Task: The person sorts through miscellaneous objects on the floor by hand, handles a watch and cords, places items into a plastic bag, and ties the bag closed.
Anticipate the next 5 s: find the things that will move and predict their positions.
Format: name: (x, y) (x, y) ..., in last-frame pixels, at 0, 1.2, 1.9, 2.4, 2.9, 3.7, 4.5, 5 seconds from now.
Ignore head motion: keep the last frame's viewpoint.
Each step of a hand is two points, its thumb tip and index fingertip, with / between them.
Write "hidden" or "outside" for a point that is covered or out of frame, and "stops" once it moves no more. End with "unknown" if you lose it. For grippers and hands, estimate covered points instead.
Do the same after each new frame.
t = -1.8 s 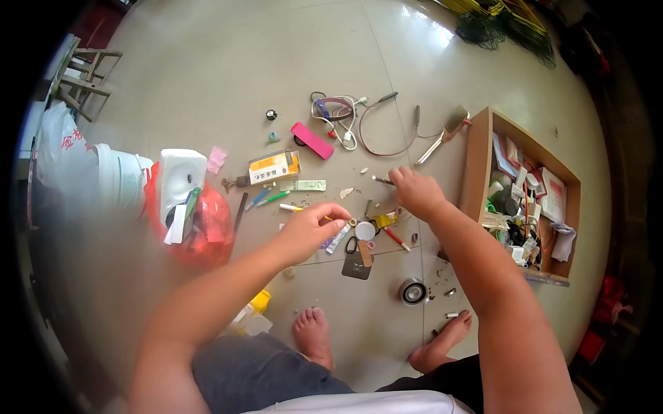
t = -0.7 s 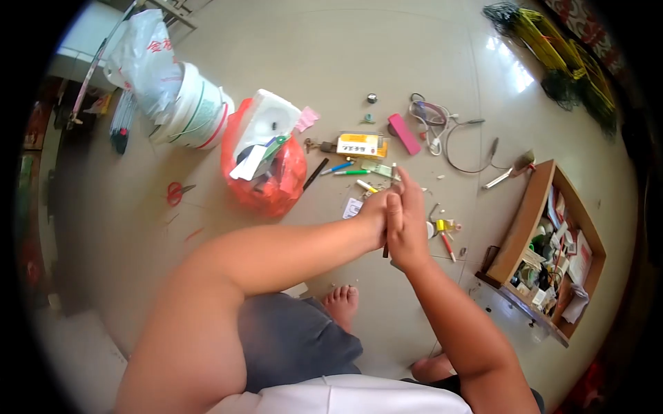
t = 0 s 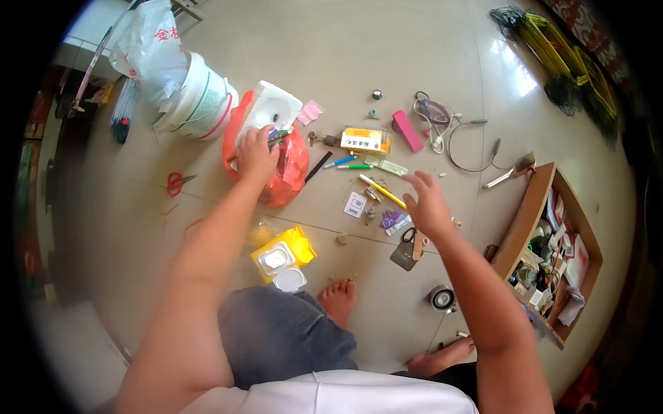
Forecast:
red plastic bag with rubbish: (267, 150) (295, 169) (327, 192) (328, 188) (441, 126) (493, 134) stops
flat pink case: (408, 131) (326, 189) (518, 165) stops
pink paper packet: (310, 112) (310, 112) (310, 112) (310, 112) (310, 112) (310, 112) (310, 112) (353, 165)
keys with grey fob: (325, 140) hidden hidden hidden hidden hidden hidden (358, 202)
gold foil wrapper: (445, 222) (445, 222) (445, 222) (445, 222) (445, 222) (445, 222) (445, 219) (422, 199)
left hand: (275, 148)/(270, 128) (340, 232)/(336, 221) (315, 129)/(312, 120) (288, 122)/(300, 118) (369, 47)/(394, 53) (419, 88)/(423, 86) (324, 143)/(329, 130) (355, 193)/(365, 186)
right hand: (406, 198)/(405, 178) (338, 186)/(341, 177) (354, 237)/(345, 213) (357, 236)/(350, 232) (542, 137)/(537, 128) (559, 162)/(555, 148) (456, 228)/(463, 206) (421, 229)/(432, 206)

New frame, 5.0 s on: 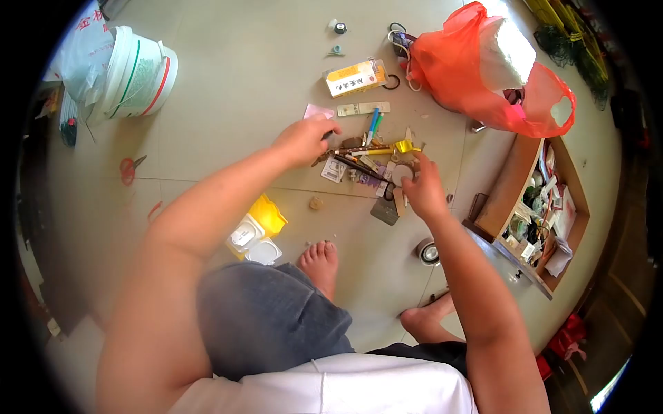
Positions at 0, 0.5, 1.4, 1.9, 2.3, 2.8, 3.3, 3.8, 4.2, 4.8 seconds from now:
yellow pen: (377, 151) (377, 151) (377, 151) (396, 139) stops
blue pen: (373, 124) (373, 124) (373, 124) (388, 127) (383, 120) stops
green pen: (378, 125) (378, 125) (378, 125) (391, 131) (386, 124) stops
pink paper packet: (318, 113) hidden hidden (313, 138) stops
dark grey card: (385, 210) (385, 210) (385, 210) (385, 210) (385, 210) (385, 210) (385, 210) (385, 210) (429, 222) (417, 219)
small black scissors: (390, 190) (390, 190) (390, 190) (390, 190) (425, 161) (448, 174) (476, 191) hidden hidden hidden
adhesive bandage: (400, 202) (395, 200) (385, 200) (378, 189) (378, 187) (375, 183) (424, 184) (474, 188) stops
pale green flat packet: (364, 109) (364, 109) (379, 108) hidden hidden hidden hidden hidden hidden hidden
left hand: (323, 145)/(334, 135) (342, 126)/(358, 107) (359, 139)/(371, 109) (362, 163)/(377, 126) (358, 157)/(367, 127) (353, 158)/(362, 133) (350, 159)/(356, 136) (352, 139)/(365, 122) (349, 151)/(365, 141) (396, 213)/(393, 196)
right hand: (405, 180)/(416, 154) (404, 196)/(411, 183) (391, 215)/(407, 200) (394, 202)/(403, 192) (417, 172)/(417, 172) (388, 189)/(388, 184) (481, 197)/(488, 191) (492, 217)/(486, 206) (432, 219)/(434, 201) (414, 190)/(397, 203)

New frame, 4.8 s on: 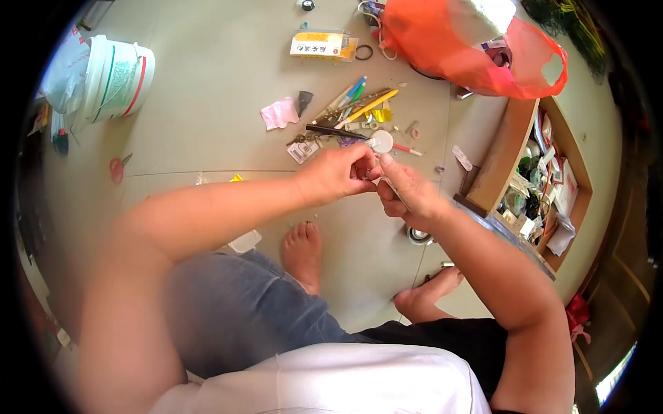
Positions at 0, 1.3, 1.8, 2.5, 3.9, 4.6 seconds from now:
yellow and white medicine box: (322, 46) (322, 46) (322, 46) (322, 46) (333, 46) (268, 53)
yellow pen: (369, 108) (369, 108) (395, 93) (443, 116) (490, 67) (490, 67)
blue pen: (353, 90) (353, 90) (383, 91) (443, 116) hidden hidden
pink paper packet: (279, 114) (300, 81) (338, 105) (427, 175) (425, 72) hidden
dark grey card: (394, 193) (514, 202) stops
left hand: (371, 187)/(367, 169) (334, 98)/(322, 79) (363, 117)/(362, 100) (415, 167)/(432, 144) (322, 58)/(331, 28) (276, 65)/(255, 40)
right hand: (386, 159)/(370, 175) (389, 146)/(387, 156) (374, 99)/(360, 108) (442, 140)/(425, 136) (432, 102)/(432, 77) (390, 121)/(413, 107)

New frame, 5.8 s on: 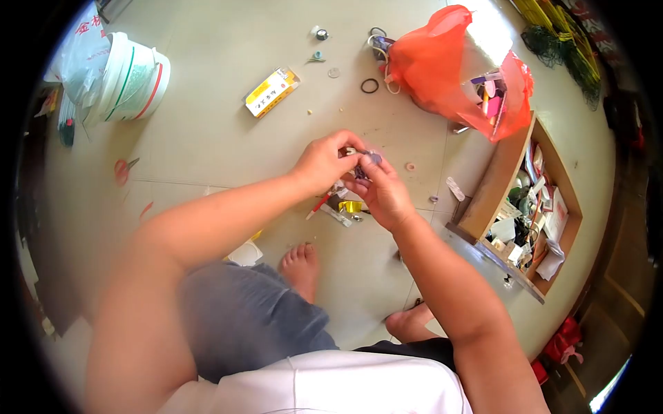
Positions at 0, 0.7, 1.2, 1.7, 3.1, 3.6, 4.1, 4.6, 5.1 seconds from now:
black pen: (393, 212) (393, 212) (373, 212) (357, 211) (348, 214) (355, 216) (503, 156) (432, 173) (439, 155)
keys with grey fob: hidden hidden hidden (307, 170) (274, 144) stops
small pink tape ring: (410, 167) (410, 167) (410, 167) (410, 167) (410, 167) (410, 167) (410, 167) (410, 167) (425, 167)
left hand: (360, 157)/(362, 147) (340, 186)/(354, 172) (327, 209)/(331, 198) (307, 181)/(302, 171) (297, 215)/(299, 206) (312, 201)/(313, 193) (344, 181)/(349, 173) (330, 185)/(342, 182) (330, 182)/(337, 178)
right hand: (358, 161)/(355, 150) (445, 159)/(446, 137) (381, 224)/(385, 210) (377, 216)/(370, 209) (334, 225)/(339, 224) (334, 212)/(340, 218) (490, 157)/(489, 163) (425, 183)/(430, 173) (424, 166)/(431, 166)

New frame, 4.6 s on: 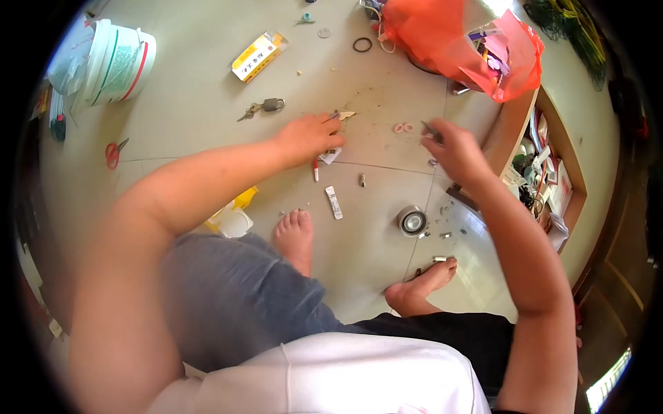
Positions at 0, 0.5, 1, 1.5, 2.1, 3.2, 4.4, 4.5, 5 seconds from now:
black pen: (432, 131) (438, 114) (425, 112) (520, 156) (427, 120) (396, 181) (342, 184) (363, 174) (389, 161)
small white QR code packet: (330, 154) (330, 154) (330, 154) (330, 154) (330, 154) (328, 156) (305, 107) (313, 117) (345, 118)
narrow white sachet: (334, 203) (334, 203) (334, 203) (334, 203) (334, 203) (334, 203) (352, 182) (353, 180) (377, 163)
small pink tape ring: (407, 127) (423, 128) hidden hidden hidden hidden hidden hidden hidden
left hand: (322, 147)/(335, 143) (322, 143)/(330, 138) (320, 145)/(328, 140) (318, 146)/(325, 140) (320, 146)/(324, 140) (319, 157)/(329, 142) (308, 114)/(302, 109) (315, 122)/(310, 114) (339, 125)/(345, 116)
right hand: (424, 141)/(430, 131) (423, 126)/(430, 126) (421, 123)/(426, 116) (510, 155)/(514, 148) (421, 134)/(423, 126) (401, 188)/(399, 174) (345, 192)/(342, 184) (348, 184)/(349, 179) (378, 145)/(374, 145)

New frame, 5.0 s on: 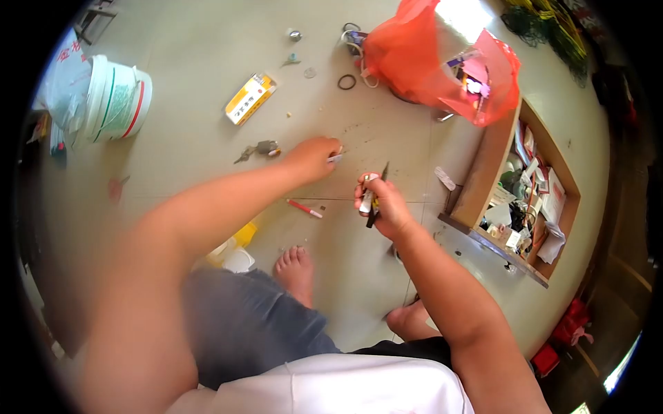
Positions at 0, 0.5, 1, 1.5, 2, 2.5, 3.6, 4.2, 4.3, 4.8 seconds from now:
black pen: (378, 197) (451, 116) hidden hidden hidden hidden hidden hidden hidden hidden
gold foil wrapper: (374, 205) (470, 111) hidden hidden hidden hidden hidden hidden hidden hidden
black ring band: (347, 82) (347, 82) (347, 82) (350, 95) (314, 109) (314, 109) (314, 109) (314, 109) (314, 109) hidden
small black and silver knob: (294, 35) (294, 35) (294, 35) (294, 35) (294, 35) (294, 35) (294, 35) (294, 35) (293, 33) (349, 99)
small teal cap: (292, 58) (292, 58) (292, 58) (292, 58) (294, 66) (295, 74) (298, 132) (298, 132) (298, 132) hidden
silver coin: (310, 72) (310, 72) (310, 72) (310, 72) (310, 72) (310, 72) (370, 142) hidden hidden hidden
left hand: (329, 164)/(334, 155) (455, 92)/(466, 69) (323, 77)/(327, 66) (341, 94)/(343, 89) (292, 64)/(295, 56) (286, 83)/(290, 74) (362, 137)/(367, 130) (297, 64)/(304, 51) (296, 48)/(304, 34) (341, 105)/(352, 92)
right hand: (367, 182)/(363, 182) (471, 84)/(452, 67) (481, 109)/(471, 97) (384, 165)/(377, 161) (375, 149)/(370, 145) (357, 149)/(352, 145) (390, 134)/(374, 134) (558, 176)/(558, 170) (543, 169)/(543, 160) (394, 154)/(379, 150)

